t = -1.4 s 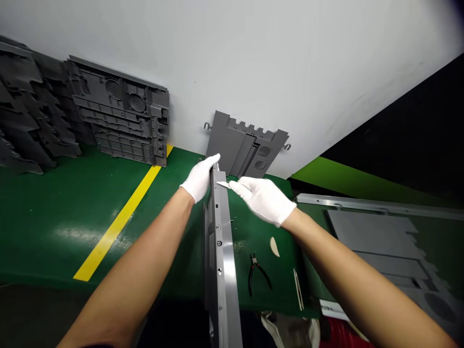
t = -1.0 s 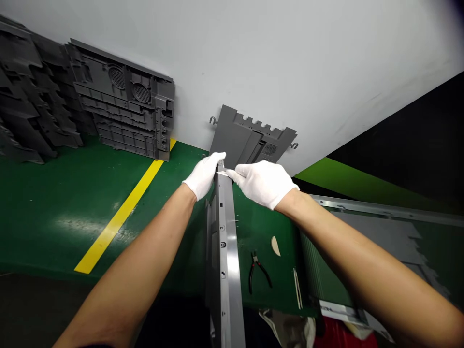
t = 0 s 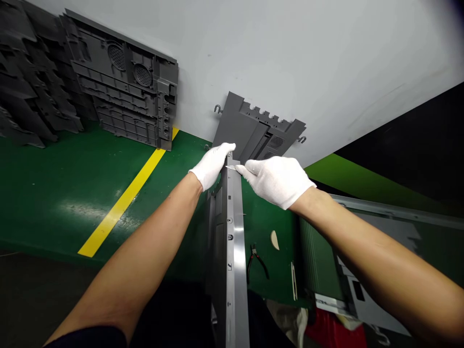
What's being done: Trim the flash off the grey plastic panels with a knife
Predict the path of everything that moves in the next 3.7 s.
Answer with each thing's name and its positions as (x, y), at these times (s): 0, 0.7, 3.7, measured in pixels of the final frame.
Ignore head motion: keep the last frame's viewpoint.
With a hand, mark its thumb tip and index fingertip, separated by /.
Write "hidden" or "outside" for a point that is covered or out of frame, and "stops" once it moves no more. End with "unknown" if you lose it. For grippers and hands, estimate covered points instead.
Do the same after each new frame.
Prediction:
metal trimming knife: (235, 168) (235, 178) hidden
right hand: (236, 169)/(254, 179) (236, 179)/(256, 189) unknown

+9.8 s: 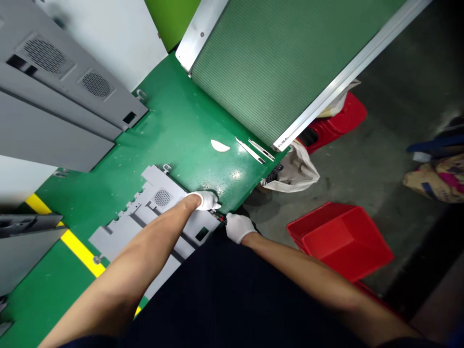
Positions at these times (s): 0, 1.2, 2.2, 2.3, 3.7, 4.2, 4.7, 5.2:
grey plastic panel: (154, 235) (154, 218) (149, 240) (149, 239) hidden (150, 236) (149, 237) (147, 238)
black-handled cutting pliers: (223, 218) (258, 208) (173, 183) (171, 183) (170, 180) stops
right hand: (231, 223)/(229, 222) (253, 213)/(252, 213) (165, 187)/(181, 191) (163, 185)/(180, 190) (163, 182)/(179, 187) stops

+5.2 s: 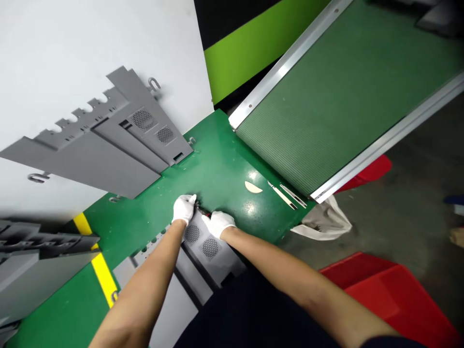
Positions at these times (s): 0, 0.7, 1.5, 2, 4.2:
grey plastic panel: (183, 276) (185, 270) (180, 277) (180, 278) (184, 256)
black-handled cutting pliers: (205, 213) (221, 224) (204, 212) (204, 210) (271, 244)
left hand: (195, 196)/(195, 202) (192, 204)/(192, 204) (197, 200)/(194, 202) (201, 200)/(197, 205) (163, 256)/(153, 270)
right hand: (203, 216)/(213, 220) (219, 226)/(226, 233) (201, 215)/(211, 219) (201, 213)/(210, 219) (268, 244)/(273, 255)

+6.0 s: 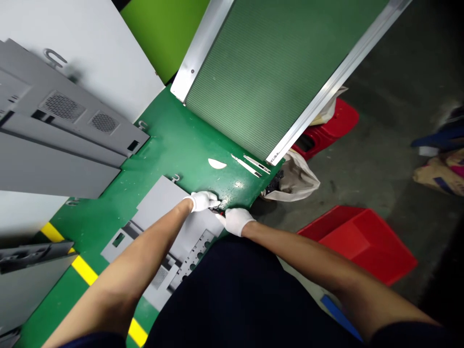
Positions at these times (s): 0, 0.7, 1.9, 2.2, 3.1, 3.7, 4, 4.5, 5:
grey plastic panel: (163, 242) (153, 234) (158, 230) (158, 228) (159, 231) (152, 230) (152, 230) (161, 218) (161, 218)
black-handled cutting pliers: (220, 212) hidden (182, 189) (181, 188) (181, 190) (181, 189) (180, 188) (203, 189) (230, 205)
left hand: (221, 203)/(215, 206) (264, 189)/(260, 193) (176, 174)/(174, 181) (176, 174)/(174, 181) (183, 179)/(173, 182) (174, 179)/(173, 182) (175, 175)/(171, 181) (182, 162)/(183, 166) (223, 161)/(220, 159)
right hand: (217, 216)/(227, 217) (233, 212)/(237, 223) (175, 189)/(189, 194) (173, 188)/(187, 194) (173, 189)/(188, 195) (176, 190)/(189, 195) (175, 188)/(188, 193) (196, 188)/(206, 198) (228, 205)/(233, 215)

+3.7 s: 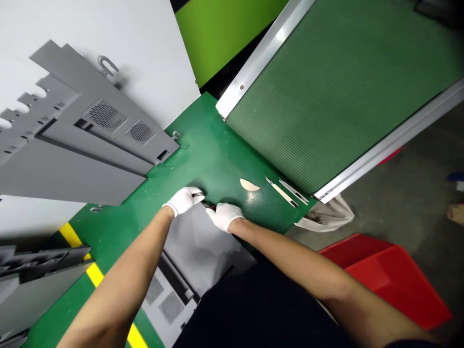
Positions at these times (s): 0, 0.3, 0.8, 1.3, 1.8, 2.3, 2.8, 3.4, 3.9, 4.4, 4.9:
grey plastic panel: (190, 263) (191, 265) (201, 252) (201, 252) (173, 327) outside outside outside outside outside hidden
metal trimming knife: (282, 192) (282, 192) (282, 192) (282, 192) (282, 192) (228, 232) outside outside outside outside outside
black-handled cutting pliers: (210, 205) (208, 204) (233, 209) (261, 231) (253, 230) stops
left hand: (207, 197)/(204, 199) (208, 192)/(202, 197) (220, 181)/(218, 184) (272, 190)/(264, 185) unknown
right hand: (207, 209)/(218, 214) (207, 208)/(218, 212) (230, 211)/(237, 220) (265, 235)/(266, 245) (263, 203)/(269, 198) (230, 246)/(231, 252) outside outside outside outside outside

